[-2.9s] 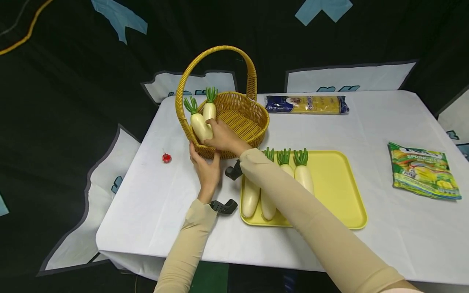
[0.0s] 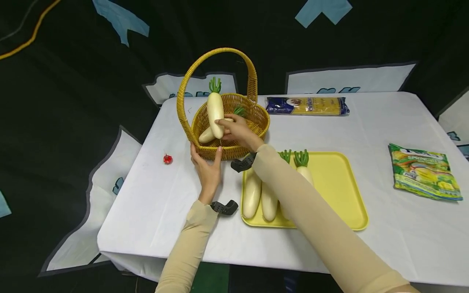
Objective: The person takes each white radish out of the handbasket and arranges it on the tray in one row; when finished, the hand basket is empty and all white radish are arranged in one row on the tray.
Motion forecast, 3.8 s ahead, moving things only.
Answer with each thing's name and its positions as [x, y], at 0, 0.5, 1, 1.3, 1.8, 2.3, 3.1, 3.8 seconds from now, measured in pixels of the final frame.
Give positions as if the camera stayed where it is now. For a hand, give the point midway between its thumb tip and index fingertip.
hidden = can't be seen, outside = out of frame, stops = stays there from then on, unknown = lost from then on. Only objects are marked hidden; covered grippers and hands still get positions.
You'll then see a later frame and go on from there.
white radish with green top: [215, 112] [232, 109] [270, 121] [299, 140] [323, 176] [326, 189] [327, 191] [327, 194]
right hand: [214, 118] [233, 115] [270, 128] [298, 146] [322, 178] [325, 191] [324, 185] [312, 164]

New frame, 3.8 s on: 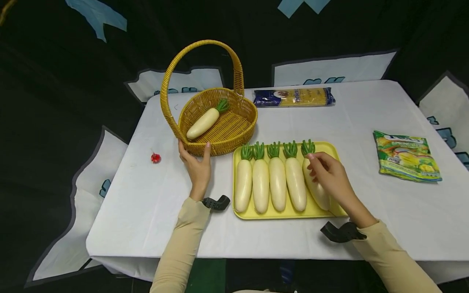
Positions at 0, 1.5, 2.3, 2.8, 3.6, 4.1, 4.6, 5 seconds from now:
white radish with green top: [204, 123] [203, 124] [203, 123] [203, 123] [206, 124] [212, 120] [221, 110] [251, 103]
right hand: [300, 156] [206, 112] [202, 122] [202, 123] [205, 120] [207, 120] [220, 107] [250, 97]

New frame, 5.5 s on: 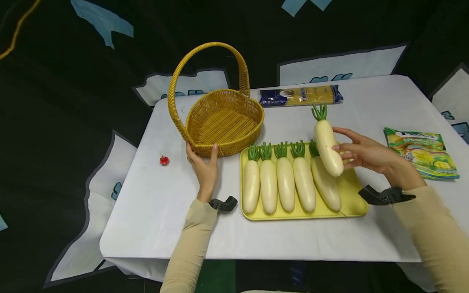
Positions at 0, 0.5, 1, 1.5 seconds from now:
white radish with green top: [328, 146] [344, 177] [343, 182] [342, 183]
right hand: [326, 136] [342, 166] [337, 171] [337, 173]

